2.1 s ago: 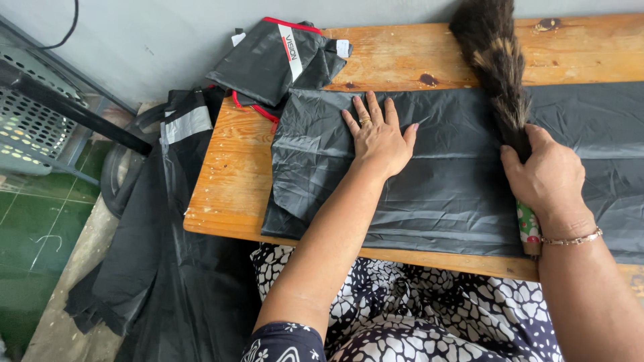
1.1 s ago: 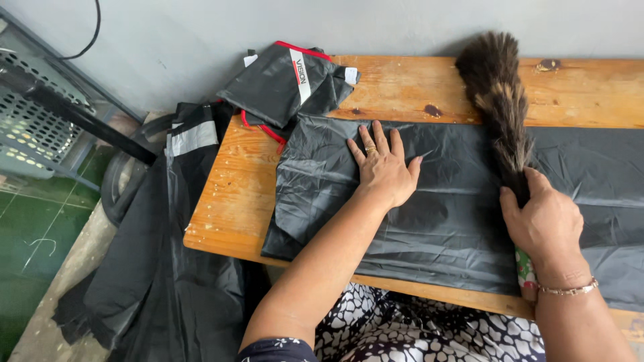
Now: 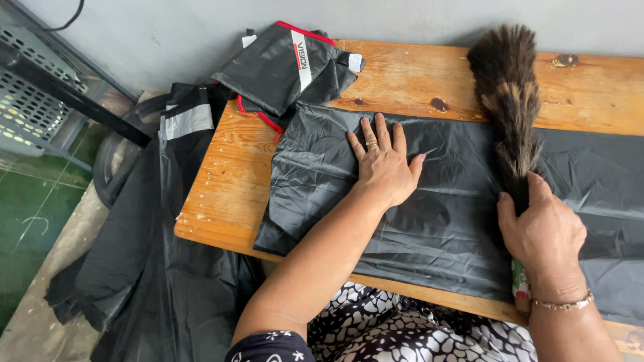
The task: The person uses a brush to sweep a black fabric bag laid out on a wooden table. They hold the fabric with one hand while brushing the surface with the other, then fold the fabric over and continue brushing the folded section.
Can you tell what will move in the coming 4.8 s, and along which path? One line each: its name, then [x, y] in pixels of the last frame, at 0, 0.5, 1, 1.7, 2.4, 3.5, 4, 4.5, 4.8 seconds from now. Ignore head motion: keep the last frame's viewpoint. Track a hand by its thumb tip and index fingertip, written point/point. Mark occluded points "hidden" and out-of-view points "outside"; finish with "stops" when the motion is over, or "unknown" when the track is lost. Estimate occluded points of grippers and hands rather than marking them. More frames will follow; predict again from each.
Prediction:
feather duster: [516, 156] [455, 174] [622, 177] [592, 179] [550, 173] [481, 172] [488, 165] [394, 183] [531, 186]
long folded black fabric: [483, 204] [483, 204] [483, 204] [483, 204] [483, 204] [547, 225] [563, 229] stops
left hand: [422, 155]/[396, 124] [420, 161]/[395, 130] [424, 157]/[397, 127] [418, 170]/[397, 134] [419, 169]/[389, 133] [460, 169]/[445, 149] [400, 154]/[387, 130] [392, 149]/[369, 110] [403, 163]/[396, 133]
right hand: [505, 198]/[530, 178] [465, 223]/[461, 191] [602, 209]/[606, 207] [580, 220]/[579, 219] [543, 217]/[541, 215] [490, 215]/[493, 184] [457, 176]/[488, 142] [392, 179]/[393, 164] [532, 174]/[530, 186]

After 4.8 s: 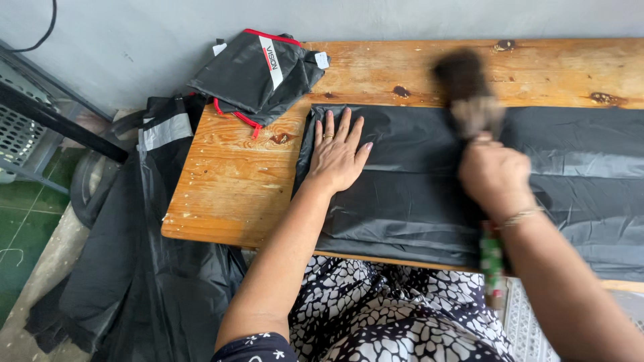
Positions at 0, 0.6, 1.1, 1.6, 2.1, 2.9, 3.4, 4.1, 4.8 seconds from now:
feather duster: [481, 151] [420, 159] [481, 153] [519, 179] [417, 178] [456, 175] [443, 184] [455, 184] [507, 166]
long folded black fabric: [508, 181] [508, 181] [518, 189] [515, 188] [515, 188] [490, 188] [467, 192] [443, 191] [443, 191]
left hand: [370, 143]/[362, 118] [369, 149]/[365, 123] [395, 149]/[394, 117] [423, 137]/[401, 119] [416, 128]/[389, 102] [410, 164]/[384, 125] [425, 159]/[410, 120] [416, 173]/[400, 137] [415, 168]/[401, 134]
right hand: [480, 140]/[480, 152] [422, 152]/[428, 152] [483, 159]/[484, 141] [521, 171]/[521, 172] [419, 181]/[421, 158] [457, 167]/[460, 159] [452, 188]/[451, 158] [464, 188]/[457, 170] [509, 175]/[505, 158]

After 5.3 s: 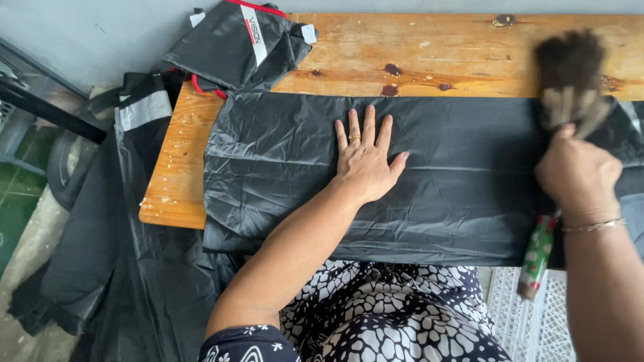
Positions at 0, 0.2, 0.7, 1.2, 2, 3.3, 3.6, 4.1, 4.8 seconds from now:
feather duster: [563, 146] [511, 139] [524, 134] [430, 147] [489, 155] [414, 178] [520, 157] [408, 180] [415, 181]
left hand: [406, 152]/[388, 116] [405, 151]/[387, 115] [401, 147]/[385, 118] [388, 128]/[356, 98] [383, 125]/[347, 98] [404, 140]/[368, 102] [399, 166]/[379, 131] [396, 171]/[364, 118] [395, 180]/[372, 133]
right hand: [557, 151]/[563, 132] [510, 146]/[508, 131] [519, 131]/[523, 118] [436, 145]/[435, 131] [492, 158]/[488, 138] [426, 178]/[412, 148] [523, 159]/[523, 138] [412, 186]/[402, 156] [427, 181]/[418, 147]

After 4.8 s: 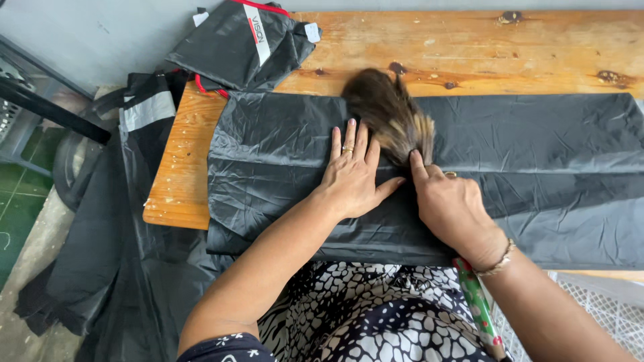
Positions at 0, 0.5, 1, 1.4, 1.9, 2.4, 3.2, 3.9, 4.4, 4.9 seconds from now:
feather duster: [423, 181] [501, 144] [531, 161] [385, 181] [421, 170] [506, 168] [453, 140] [427, 144] [437, 130] [440, 154]
long folded black fabric: [438, 177] [464, 173] [509, 175] [500, 176] stops
left hand: [402, 179]/[378, 133] [398, 173]/[367, 133] [399, 167]/[385, 132] [395, 168]/[364, 113] [398, 164]/[370, 115] [392, 170]/[367, 128] [418, 185]/[403, 144] [416, 197]/[404, 162] stops
right hand: [435, 180]/[425, 147] [505, 160]/[502, 130] [527, 168]/[532, 142] [385, 179]/[387, 175] [422, 171]/[424, 153] [495, 174]/[501, 144] [465, 157]/[442, 108] [433, 151]/[412, 139] [437, 136]/[418, 124] [442, 157]/[423, 142]

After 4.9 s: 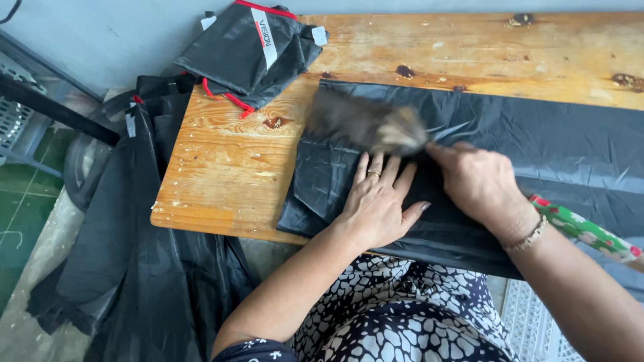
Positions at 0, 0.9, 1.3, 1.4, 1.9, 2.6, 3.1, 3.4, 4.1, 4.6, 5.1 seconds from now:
feather duster: [448, 161] [452, 195] [533, 187] [454, 197] [548, 190] [546, 175] [552, 165] [462, 169] [485, 160] [462, 170] [422, 181]
long folded black fabric: [507, 181] [489, 190] [469, 186] [467, 187] [450, 185] stops
left hand: [425, 209]/[412, 168] [428, 193]/[396, 148] [411, 198]/[398, 156] [419, 202]/[404, 162] [395, 197]/[378, 157] [428, 162]/[410, 124] [427, 163]/[405, 125] [426, 165]/[403, 141] [426, 166]/[402, 130] [426, 166]/[398, 138] [421, 168]/[396, 129]
right hand: [449, 164]/[430, 149] [466, 212]/[453, 181] [529, 198]/[519, 182] [469, 207]/[458, 186] [544, 202]/[530, 179] [542, 190]/[529, 174] [550, 176]/[535, 159] [471, 181]/[460, 156] [494, 173]/[482, 149] [474, 181]/[463, 152] [438, 193]/[411, 155]

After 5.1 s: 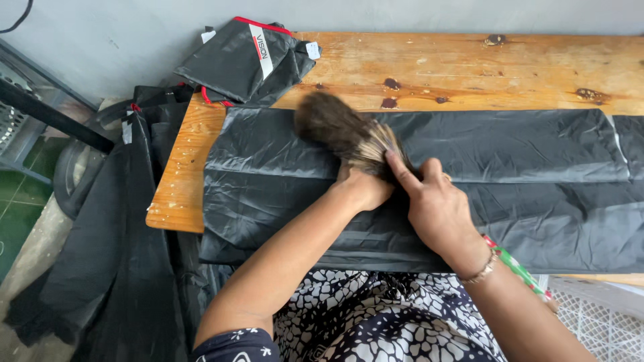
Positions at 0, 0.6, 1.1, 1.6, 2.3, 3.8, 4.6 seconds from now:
feather duster: [408, 179] [439, 178] [532, 154] [546, 138] [555, 140] [544, 143] [505, 155]
long folded black fabric: [432, 186] [411, 193] [404, 193] [404, 193] [404, 193] [404, 193] [421, 191]
left hand: [407, 168]/[383, 133] [407, 155]/[378, 116] [418, 162]/[391, 127] [419, 162]/[388, 127] [419, 162]/[388, 128] [405, 138]/[366, 111] [401, 181]/[365, 142]
right hand: [423, 191]/[397, 155] [438, 187]/[424, 164] [531, 161]/[522, 149] [541, 144]/[536, 134] [550, 145]/[542, 132] [531, 143]/[528, 143] [502, 159]/[497, 136]

